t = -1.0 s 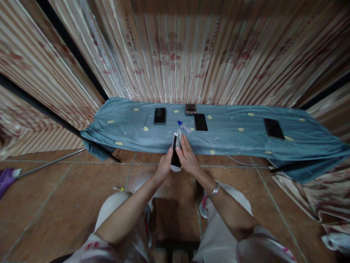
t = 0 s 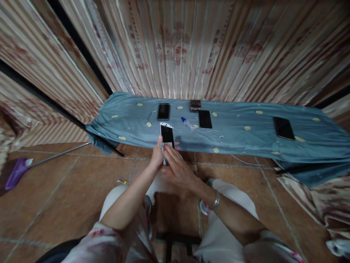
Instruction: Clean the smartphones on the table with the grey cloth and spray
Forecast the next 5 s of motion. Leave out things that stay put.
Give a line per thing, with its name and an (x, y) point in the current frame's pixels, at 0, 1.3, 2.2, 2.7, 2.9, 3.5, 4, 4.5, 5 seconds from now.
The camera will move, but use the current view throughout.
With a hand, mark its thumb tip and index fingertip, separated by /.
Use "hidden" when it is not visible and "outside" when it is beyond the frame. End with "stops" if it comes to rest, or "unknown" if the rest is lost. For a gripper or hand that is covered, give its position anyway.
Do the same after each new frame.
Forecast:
white smartphone: (168, 140) (171, 141) (173, 146) (177, 152) (179, 155) (174, 151) (166, 152) (159, 148) (166, 147)
grey cloth: (164, 151) (175, 140) (171, 143) (168, 144) (174, 140) (178, 134) (178, 141) (170, 154) (177, 153)
left hand: (159, 135)/(175, 143) (167, 139)/(177, 139) (168, 141)/(177, 144) unknown
right hand: (161, 171)/(161, 149) (175, 150)/(176, 136) (177, 149)/(169, 141) (176, 150)/(167, 143) (180, 145)/(171, 138) (183, 141)/(176, 132) (175, 139)/(174, 136) (164, 147)/(166, 150) (170, 145)/(170, 147)

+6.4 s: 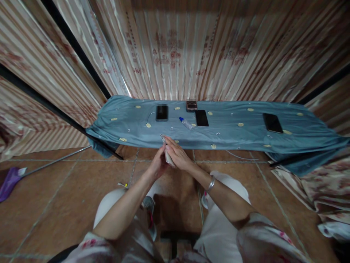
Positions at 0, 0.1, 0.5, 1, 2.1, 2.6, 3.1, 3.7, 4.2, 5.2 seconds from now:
white smartphone: (169, 153) (170, 153) (168, 154) (166, 154) (165, 151) (159, 146) (155, 144) (164, 146) (170, 153) (163, 148)
grey cloth: (164, 140) (167, 138) (164, 138) (163, 145) (167, 141) (154, 153) (155, 154) (164, 147) (167, 143) (169, 140)
left hand: (167, 145)/(172, 145) (168, 145)/(172, 146) (167, 145)/(173, 145) (163, 143)/(169, 142) (162, 142)/(169, 139) (152, 139)/(159, 140) (147, 137)/(159, 135) (157, 141)/(166, 140) (166, 143)/(172, 142) (156, 141)/(165, 139)
right hand: (166, 145)/(162, 136) (168, 143)/(164, 135) (167, 145)/(162, 135) (166, 149)/(160, 139) (165, 150)/(164, 136) (156, 169)/(152, 149) (158, 177)/(154, 153) (164, 162)/(162, 144) (166, 154)/(164, 138) (168, 147)/(167, 136)

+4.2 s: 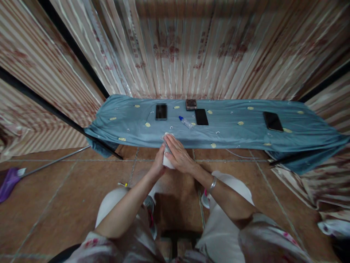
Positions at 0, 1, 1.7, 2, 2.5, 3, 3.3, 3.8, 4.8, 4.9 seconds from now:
white smartphone: (169, 152) (162, 147) (155, 142) (156, 143) (160, 146) (165, 149) (168, 151) (161, 147) (160, 142) (159, 141)
grey cloth: (166, 142) (169, 140) (163, 152) (160, 156) (159, 152) (167, 142) (171, 139) (165, 143) (156, 153) (157, 154)
left hand: (165, 142)/(171, 141) (155, 140)/(164, 139) (148, 136)/(159, 135) (149, 137)/(161, 137) unknown
right hand: (165, 153)/(163, 137) (168, 146)/(166, 135) (163, 165)/(161, 148) (158, 176)/(157, 153) (158, 169)/(157, 147) (166, 151)/(166, 135) (168, 147)/(169, 133) (164, 156)/(164, 140) (156, 177)/(154, 151) (155, 180)/(154, 152)

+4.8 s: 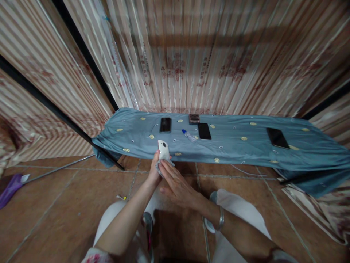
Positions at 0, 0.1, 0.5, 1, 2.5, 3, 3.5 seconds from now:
white smartphone: (164, 155) (163, 154) (159, 152) (165, 156) (171, 156) (173, 149) (177, 149)
grey cloth: (160, 167) (160, 167) (164, 167) (171, 159) (168, 165) (175, 160) (182, 152)
left hand: (159, 149)/(167, 154) (157, 149)/(166, 153) (153, 147)/(163, 147) (161, 149)/(167, 150) (166, 151)/(172, 153) (167, 141)/(177, 146) (173, 143)/(179, 143)
right hand: (158, 192)/(158, 164) (157, 195)/(157, 166) (162, 188)/(162, 162) (170, 168)/(170, 152) (164, 178)/(167, 158) (169, 178)/(174, 158) (181, 158)/(182, 146)

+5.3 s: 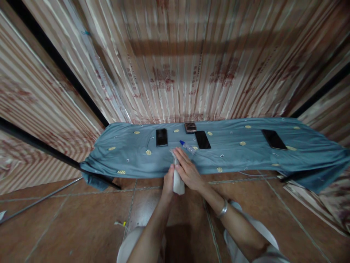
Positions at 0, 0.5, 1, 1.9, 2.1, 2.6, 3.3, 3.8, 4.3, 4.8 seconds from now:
white smartphone: hidden (170, 170) (167, 166) (166, 167) (170, 169) (179, 174) (180, 176) (178, 174) (172, 171) (167, 168)
grey cloth: (175, 156) (165, 173) (161, 178) (171, 175) (176, 169) (183, 160) (180, 160) (183, 163) (178, 166) (176, 176)
right hand: (176, 164)/(173, 149) (164, 189)/(161, 166) (161, 211)/(158, 178) (172, 199)/(172, 175) (175, 189)/(176, 168) (182, 172)/(182, 156) (181, 172)/(181, 155) (181, 171)/(183, 157) (177, 183)/(178, 164) (179, 192)/(172, 177)

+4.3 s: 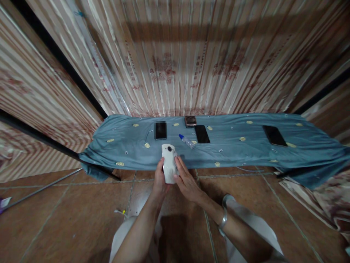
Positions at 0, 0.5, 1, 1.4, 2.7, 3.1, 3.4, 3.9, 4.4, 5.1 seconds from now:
white smartphone: (170, 164) (165, 161) (170, 163) (179, 168) (180, 168) (181, 166) (180, 165) (178, 167) (180, 170) (181, 172)
grey cloth: (176, 159) (173, 169) (170, 180) (175, 170) hidden hidden (191, 173) (192, 174) (191, 153) (180, 154)
left hand: (164, 158)/(170, 155) (159, 156)/(168, 155) (158, 156)/(174, 161) (169, 159)/(180, 161) (172, 160)/(180, 160) (172, 161)/(177, 158) (165, 158)/(170, 156) (170, 160)/(178, 162) (172, 162)/(183, 161) (176, 163)/(182, 162)
right hand: (174, 175)/(176, 158) (176, 184)/(170, 170) (175, 184)/(166, 173) (179, 172)/(172, 160) (181, 162)/(177, 161) (184, 159)/(179, 164) (187, 157)/(184, 162) (184, 159)/(184, 165) (191, 154)/(186, 152) (180, 166)/(177, 153)

